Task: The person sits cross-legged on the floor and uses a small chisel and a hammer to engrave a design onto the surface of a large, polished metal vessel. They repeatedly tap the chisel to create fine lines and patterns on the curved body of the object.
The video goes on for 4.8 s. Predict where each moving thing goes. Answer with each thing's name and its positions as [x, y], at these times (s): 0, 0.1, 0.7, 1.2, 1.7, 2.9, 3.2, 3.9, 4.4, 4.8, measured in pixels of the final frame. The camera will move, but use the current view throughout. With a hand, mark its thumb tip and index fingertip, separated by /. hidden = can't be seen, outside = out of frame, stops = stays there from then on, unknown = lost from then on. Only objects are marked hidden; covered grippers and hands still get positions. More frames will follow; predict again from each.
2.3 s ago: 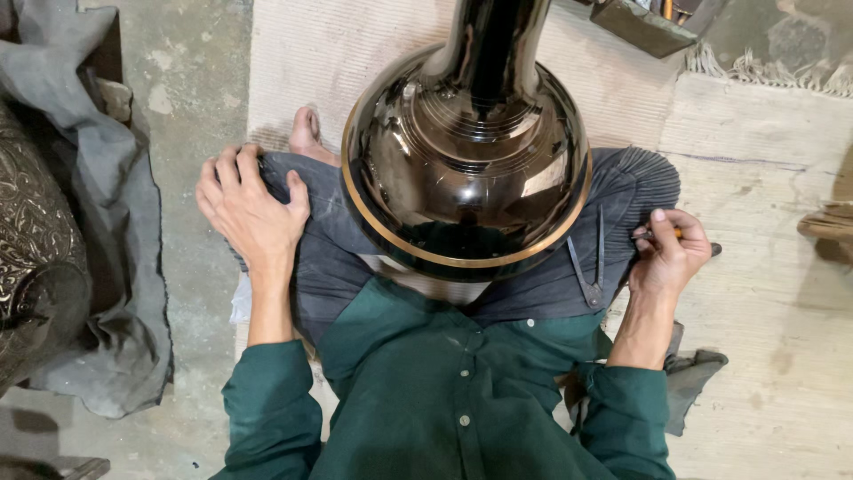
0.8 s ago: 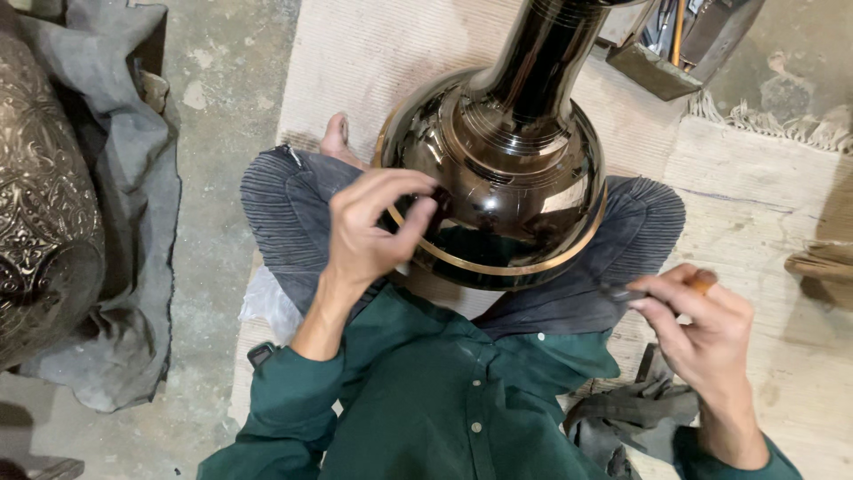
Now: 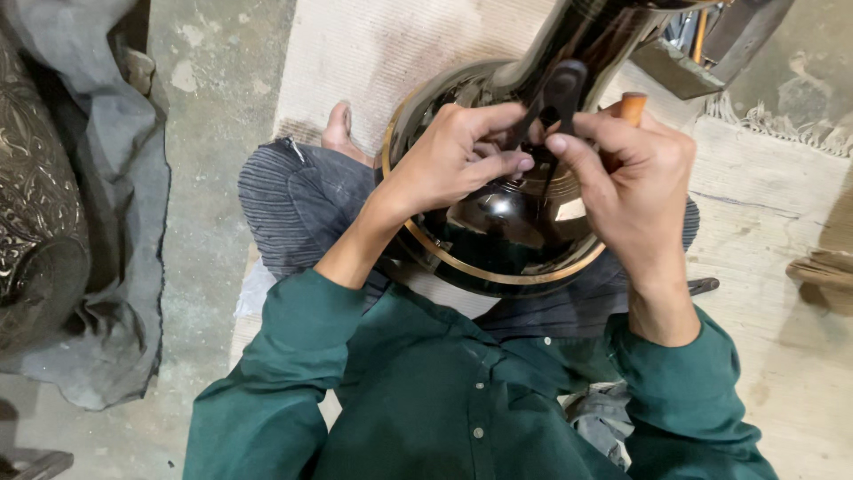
dark metal divider compass: [556, 107] [555, 101] [554, 100] [556, 97] [574, 114] [576, 121] [571, 115] [563, 130] [671, 276] [671, 286]
orange-handled engraving tool: [629, 117] [630, 114] [625, 107] [625, 107] [637, 129] [629, 141] [629, 134] [641, 133] [684, 267] [696, 288]
left hand: [531, 159]/[518, 144] [527, 160]/[530, 139] [528, 155]/[531, 134] [527, 153]/[538, 128] [533, 161]/[543, 126] [534, 166]/[547, 138] [533, 163]/[546, 138] [533, 169]/[545, 150] [631, 264]/[622, 244] [644, 284]/[649, 269]
right hand: [554, 136]/[567, 130] [558, 133]/[571, 130] [554, 127]/[565, 117] [554, 127]/[567, 117] [568, 158]/[585, 139] [558, 167]/[573, 147] [558, 161]/[575, 134] [570, 156]/[581, 121] [720, 274]/[642, 262] [693, 304]/[666, 272]

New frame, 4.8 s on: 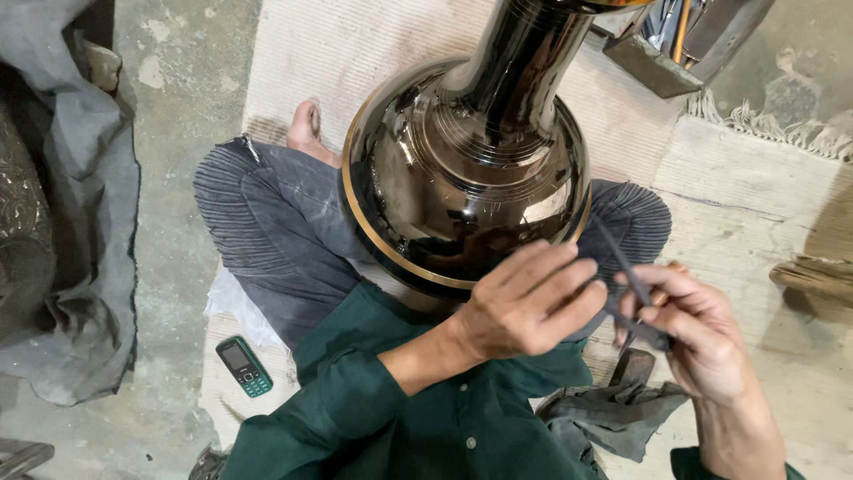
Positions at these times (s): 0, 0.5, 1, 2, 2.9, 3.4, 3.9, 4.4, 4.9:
dark metal divider compass: [626, 296] [625, 222] [600, 196] [587, 196] [494, 207] [493, 210] [494, 215] [682, 218] [595, 286]
orange-handled engraving tool: [656, 296] [692, 209] [650, 166] [620, 162] [519, 186] [522, 189] [521, 195] [733, 217] [630, 306]
left hand: [591, 297]/[594, 283] [541, 267]/[528, 246] [545, 260]/[535, 203] [540, 260]/[531, 210] [481, 250]/[442, 224] [483, 251]/[444, 224] [483, 251]/[443, 222] [412, 241]/[378, 211] [304, 196]/[274, 168]
right hand: [652, 312]/[627, 279] [629, 235]/[633, 198] [601, 208]/[596, 168] [586, 217]/[570, 174] [561, 217]/[515, 201] [564, 215]/[522, 204] [564, 215]/[515, 207] [668, 232]/[682, 209] [595, 296]/[605, 283]

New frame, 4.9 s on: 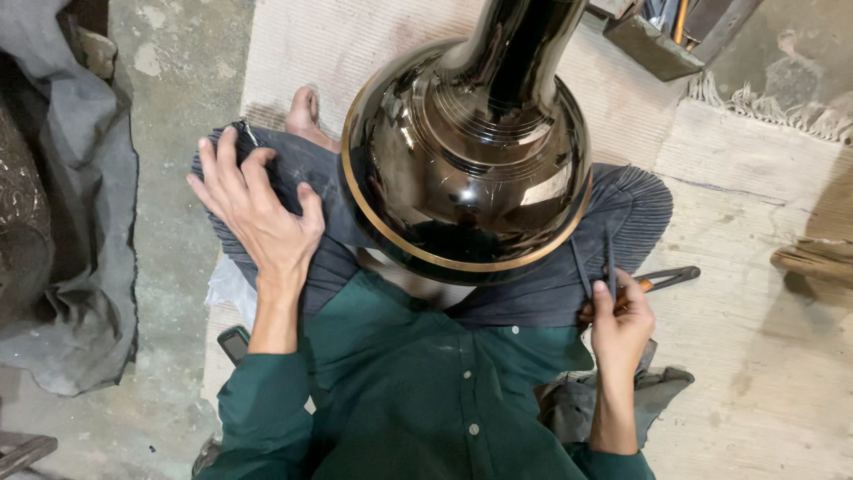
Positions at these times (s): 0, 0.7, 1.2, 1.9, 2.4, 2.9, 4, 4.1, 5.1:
orange-handled engraving tool: [632, 292] [622, 231] [562, 180] [565, 179] [567, 182] [568, 184] [574, 190] stops
right hand: [597, 283]/[606, 270] [574, 229]/[603, 204] [510, 183]/[527, 161] [509, 176]/[521, 173] [508, 177]/[522, 187] [509, 178]/[524, 189] [508, 185]/[523, 196] [509, 184]/[523, 197] [510, 189]/[525, 203]

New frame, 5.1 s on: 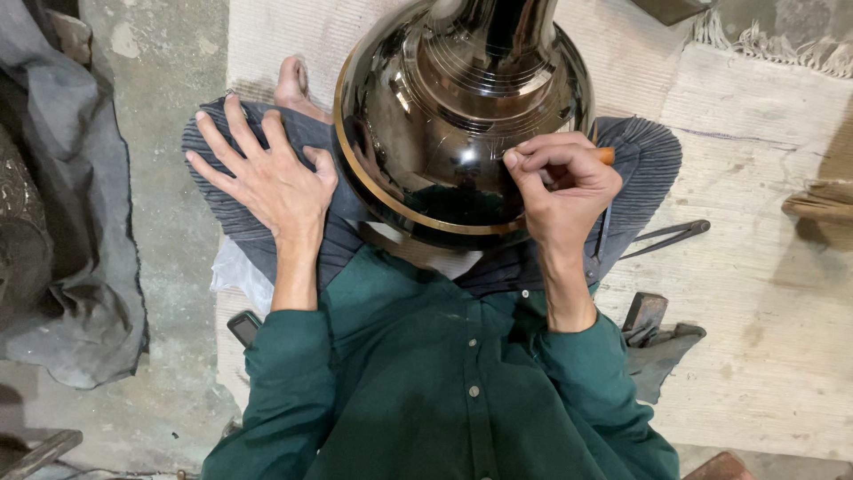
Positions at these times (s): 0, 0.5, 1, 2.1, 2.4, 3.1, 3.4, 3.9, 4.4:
orange-handled engraving tool: [580, 156] [623, 167] [579, 164] [584, 152] [584, 154] [582, 164] [580, 173] [578, 184] [575, 194]
right hand: [511, 152]/[527, 167] [600, 161]/[616, 179] [513, 159]/[527, 172] [515, 141]/[530, 154] [514, 145]/[529, 158] [513, 156]/[527, 172] [511, 164]/[524, 179] [508, 171]/[520, 186] [505, 179]/[516, 193]

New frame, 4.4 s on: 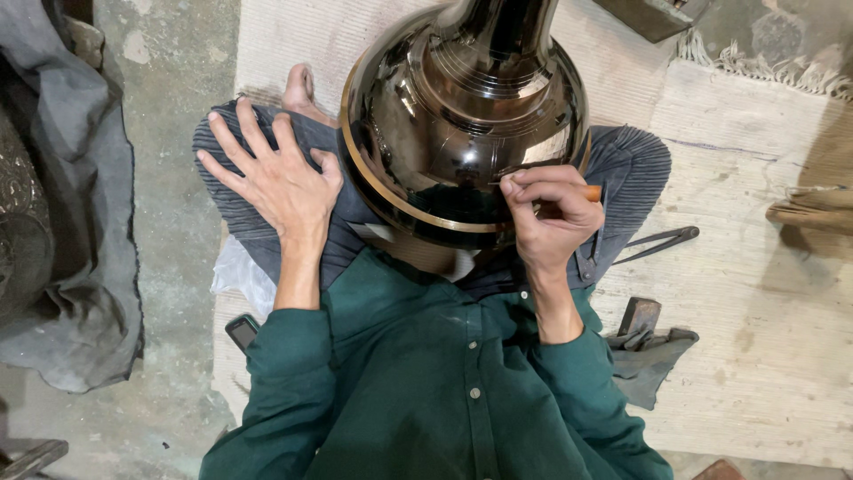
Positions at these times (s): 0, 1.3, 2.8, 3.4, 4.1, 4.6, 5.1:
polished dark metal vase: [473, 97] [473, 97] [473, 97] [473, 97] [473, 97] [498, 92] [509, 76]
orange-handled engraving tool: [570, 192] [556, 218] [591, 208] [645, 199] [674, 114] outside outside
left hand: [313, 160]/[282, 128] [313, 161]/[281, 128] [315, 153]/[281, 115] [318, 152]/[283, 115] [315, 155]/[289, 121] [441, 229]/[380, 174] [458, 171]/[385, 100]
right hand: [504, 180]/[516, 193] [499, 205]/[510, 223] [547, 211]/[562, 218] [615, 183]/[616, 188] [638, 101]/[624, 105] outside [539, 7]/outside

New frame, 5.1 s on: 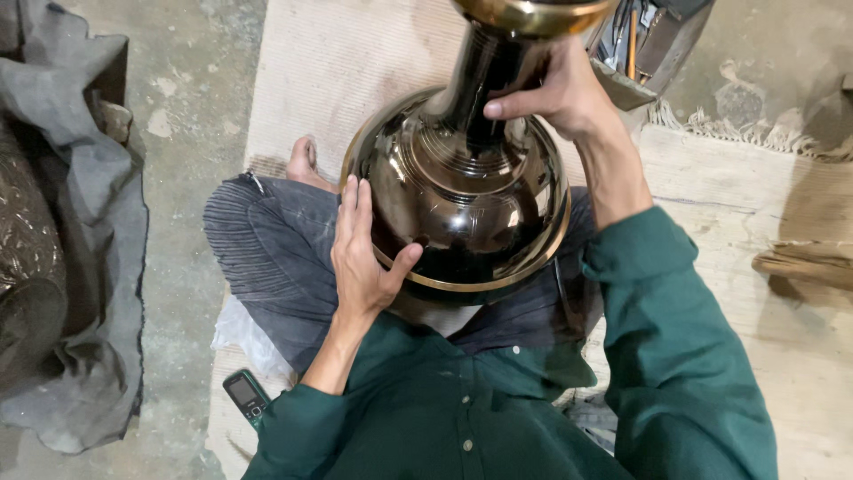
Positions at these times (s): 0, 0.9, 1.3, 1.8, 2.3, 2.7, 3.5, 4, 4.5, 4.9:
dark metal divider compass: [566, 296] [566, 296] [566, 300] [603, 317] [536, 342] [518, 175] [485, 142] [479, 137] [477, 119] [477, 121]
orange-handled engraving tool: [621, 96] [679, 145] [612, 304] [658, 335] [575, 312] [581, 227] [558, 187] [553, 183] [549, 159] [545, 157]
left hand: [421, 242]/[359, 181] [370, 174]/[350, 138] [361, 220]/[350, 205] [418, 255]/[415, 247] [505, 312]/[514, 298] [501, 226]/[511, 230] [470, 207]/[484, 189] [465, 199]/[477, 182] [463, 172]/[468, 162] [462, 173]/[458, 171]
right hand: [484, 108]/[490, 49] [627, 153]/[626, 137] [568, 302]/[590, 302] [604, 318]/[620, 308] [547, 326]/[541, 307] [530, 259]/[531, 235] [508, 213]/[507, 198] [501, 210]/[500, 192] [496, 183]/[496, 169] [495, 182]/[500, 168]

